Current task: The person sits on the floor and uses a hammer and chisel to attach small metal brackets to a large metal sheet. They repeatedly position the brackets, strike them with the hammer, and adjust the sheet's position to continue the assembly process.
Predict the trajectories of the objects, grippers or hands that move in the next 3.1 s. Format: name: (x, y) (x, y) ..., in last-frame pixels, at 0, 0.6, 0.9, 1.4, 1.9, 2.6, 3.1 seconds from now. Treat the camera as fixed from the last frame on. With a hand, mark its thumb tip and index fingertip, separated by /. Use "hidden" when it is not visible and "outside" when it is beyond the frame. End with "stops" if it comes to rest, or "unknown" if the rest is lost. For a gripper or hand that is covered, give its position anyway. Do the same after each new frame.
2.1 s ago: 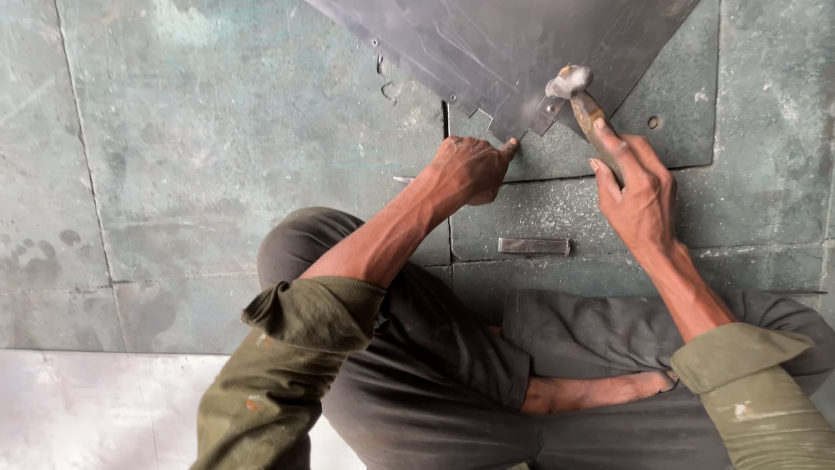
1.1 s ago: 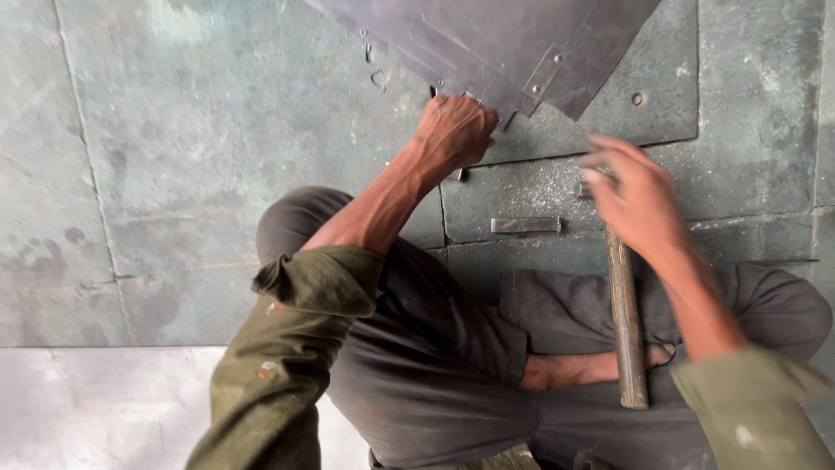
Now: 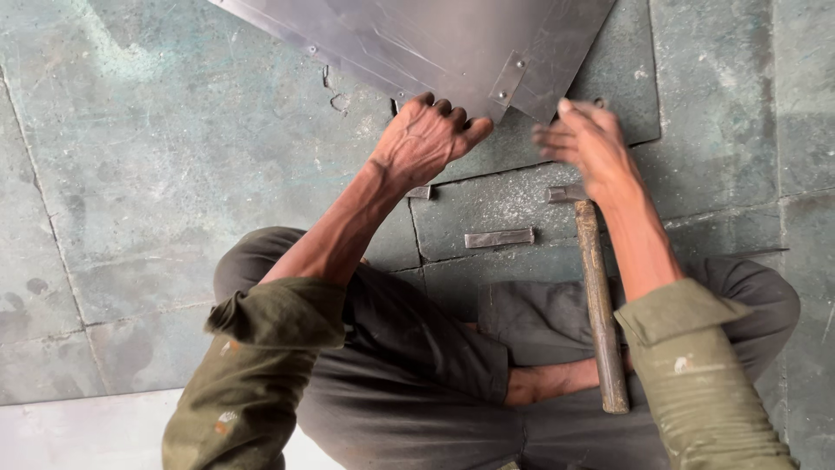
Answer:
large notched metal sheet: (437, 33) (440, 14) (434, 14) (424, 13) (417, 11) outside outside
flat steel chisel: (500, 238) (500, 238) (500, 238) (500, 238) (500, 238) (513, 250) (522, 259)
pointed steel chisel: (417, 192) (417, 192) (417, 192) (417, 192) (417, 192) (545, 236) outside
left hand: (453, 132)/(462, 128) (462, 126)/(463, 123) (462, 125)/(470, 120) (451, 121)/(463, 116) (448, 126)/(441, 129) (539, 244)/(527, 229) (512, 270)/(518, 241)
right hand: (560, 109)/(556, 111) (544, 107)/(546, 128) (548, 114)/(545, 119) (546, 121)/(542, 124) (576, 117)/(564, 94) (606, 229)/(573, 216) (803, 258)/(798, 264)

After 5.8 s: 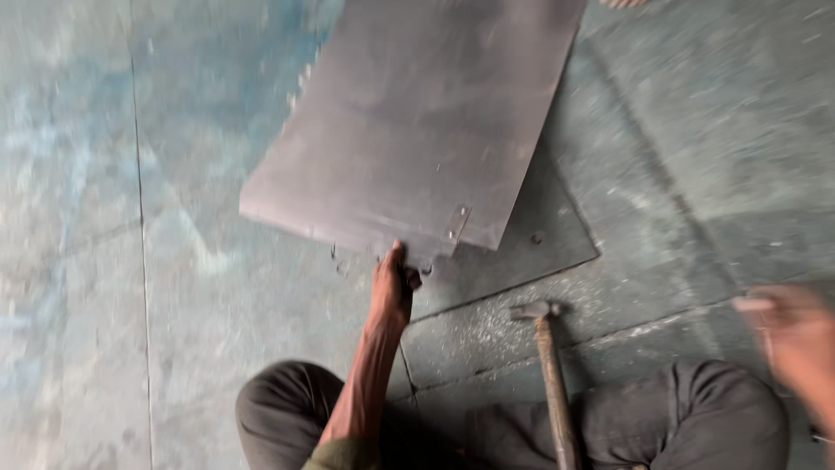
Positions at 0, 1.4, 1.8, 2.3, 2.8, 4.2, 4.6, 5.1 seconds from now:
ball-peen hammer with wooden handle: (553, 385) (553, 385) (553, 385) (560, 302) (546, 238) (520, 232) (513, 237) (529, 205)
large notched metal sheet: (424, 104) (180, 35) (417, 132) (450, 134) (473, 155) (470, 177) stops
left hand: (398, 243)/(404, 258) (213, 243)/(282, 188) (399, 251)/(401, 252) (444, 316)/(441, 318) (446, 328)/(448, 331) (459, 276)/(468, 281) (468, 272)/(483, 278) (472, 275)/(485, 284)
right hand: (725, 319)/(723, 292) (264, 154)/(259, 127) (472, 343)/(483, 305) (563, 342)/(584, 284) (556, 271)/(570, 245) (542, 269)/(555, 251) (541, 268)/(553, 251) (533, 254)/(554, 243)

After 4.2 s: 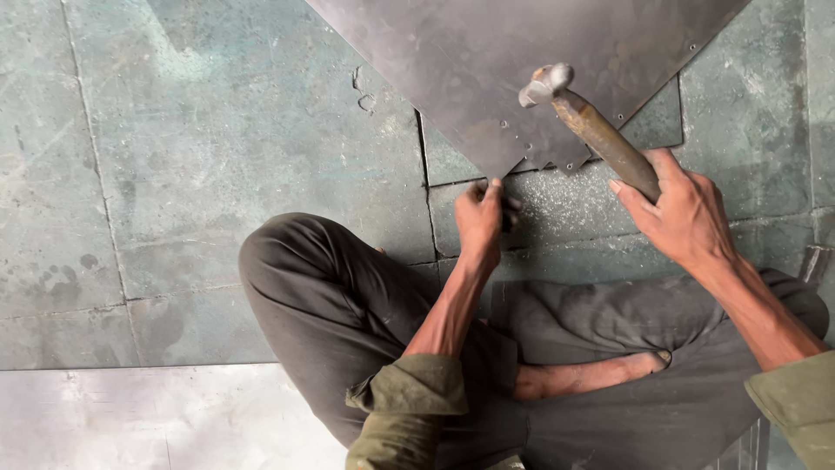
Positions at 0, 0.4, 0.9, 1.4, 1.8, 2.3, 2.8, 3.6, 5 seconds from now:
ball-peen hammer with wooden handle: (603, 137) (587, 141) (640, 105) (597, 161) (603, 350) (603, 350) (603, 350) (631, 328) (620, 132)
large notched metal sheet: (528, 46) (528, 46) (534, 44) (529, 36) outside outside outside (521, 34) (525, 51)
left hand: (499, 178)/(505, 184) (508, 173)/(523, 184) (513, 178)/(521, 190) (511, 178)/(523, 190) (473, 180)/(478, 191) (486, 187)/(484, 196) (525, 173)/(538, 186) (521, 149)/(529, 166) (525, 149)/(530, 166)
right hand: (622, 189)/(641, 169) (615, 186)/(632, 167) (625, 171)/(654, 160) (613, 203)/(640, 185) (782, 282)/(780, 274) (806, 373)/(817, 360) outside (598, 272)/(629, 233) (605, 163)/(610, 125)

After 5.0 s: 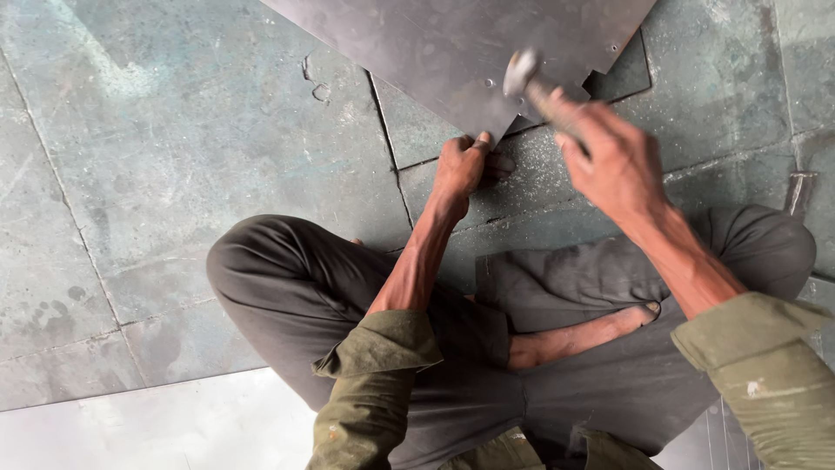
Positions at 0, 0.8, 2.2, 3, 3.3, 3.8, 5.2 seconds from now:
ball-peen hammer with wooden handle: (555, 111) (629, 266) (629, 266) (629, 266) (629, 266) (629, 266) (556, 253)
large notched metal sheet: (470, 33) outside outside stops
thin steel punch: outside outside (770, 282) hidden hidden hidden (486, 54)
thin flat metal strip: hidden hidden hidden (605, 313) (532, 344) (483, 298) hidden
left hand: (485, 135)/(495, 151) (473, 158)/(464, 178) (471, 190)/(470, 197) (668, 258)/(654, 259) (519, 123)/(518, 117) (502, 109)/(502, 121) (489, 66)/(502, 59)
right hand: (561, 140)/(558, 99) outside (732, 249)/(742, 247) (751, 302)/(753, 279) (569, 316)/(579, 280) (511, 328)/(500, 305) (564, 233)/(557, 228)

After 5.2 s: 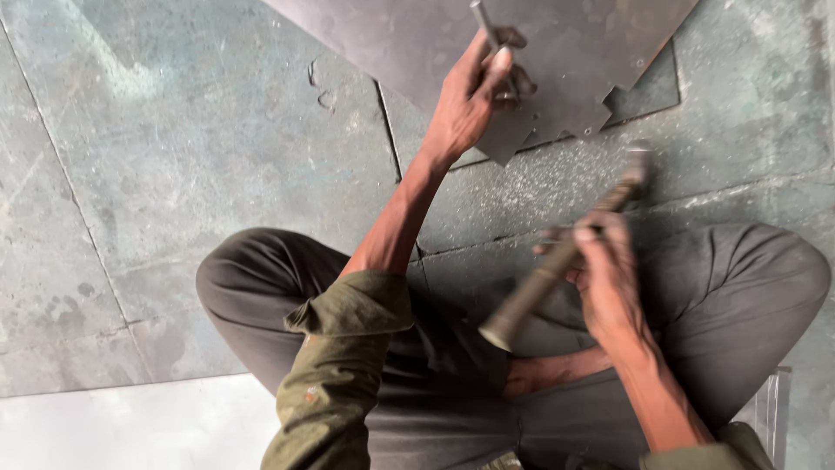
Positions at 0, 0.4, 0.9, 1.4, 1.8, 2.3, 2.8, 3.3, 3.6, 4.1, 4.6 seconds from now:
ball-peen hammer with wooden handle: (568, 255) (703, 247) (714, 109) outside (803, 151) (737, 295) (740, 320) (732, 145) (621, 354) (574, 369) (574, 369)
large notched metal sheet: (496, 39) (496, 39) (496, 39) (496, 39) (496, 39) (496, 39) (496, 39) (496, 39) (496, 39) outside outside
thin steel punch: (493, 42) (499, 55) (554, 85) (549, 77) (550, 78) (511, 116) (504, 74) (535, 67) (479, 71) hidden hidden
thin flat metal strip: hidden hidden hidden hidden hidden hidden hidden hidden hidden (441, 154) outside
left hand: (503, 56)/(518, 49) (514, 62)/(525, 57) (554, 102)/(539, 93) (548, 98)/(532, 95) (543, 112)/(542, 98) (529, 94)/(539, 83) (515, 93)/(516, 90) (521, 92)/(534, 71) (517, 80)/(521, 74) (445, 156)/(454, 170) (296, 40)/(325, 47)
right hand: (580, 234)/(574, 229) (680, 274)/(745, 225) (724, 188)/(758, 123) (782, 185)/outside (722, 178)/(760, 114) (712, 311)/(734, 264) (710, 310)/(729, 262) (693, 188)/(710, 105) (597, 316)/(597, 264) (677, 225)/(672, 196) (616, 54)/(591, 34)

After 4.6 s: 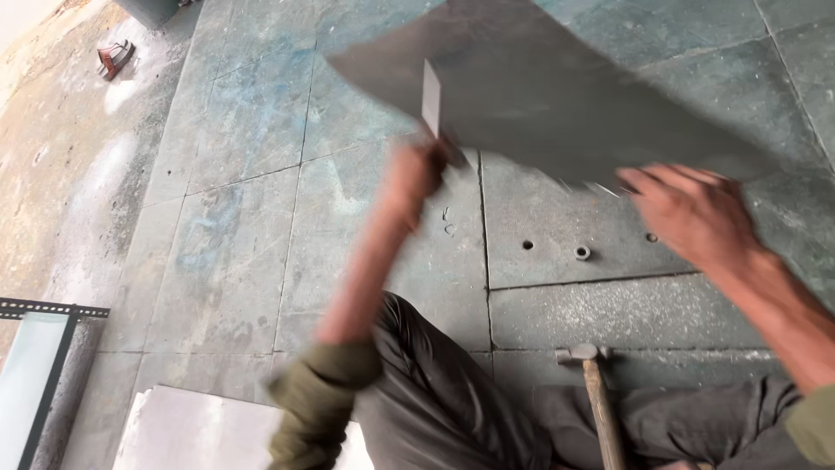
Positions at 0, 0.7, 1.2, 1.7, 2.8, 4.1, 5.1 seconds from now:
ball-peen hammer with wooden handle: (600, 418) (600, 418) (600, 418) (600, 418) (600, 418) (606, 192) (625, 202)
large notched metal sheet: (541, 98) (495, 137) (491, 164) (482, 171) stops
thin flat metal strip: (432, 98) (555, 193) (663, 276) (613, 241) (635, 215) hidden hidden
left hand: (436, 154)/(451, 161) (656, 246)/(647, 237) (580, 313)/(573, 284) (572, 303)/(586, 273) (578, 296)/(594, 265) (572, 246)/(568, 162) (566, 233)/(562, 175)
right hand: (644, 184)/(623, 169) (529, 357)/(525, 347) (697, 273)/(680, 283) (620, 230)/(622, 231) (646, 218)/(645, 226) (642, 226)/(631, 194) (663, 236)/(658, 203)

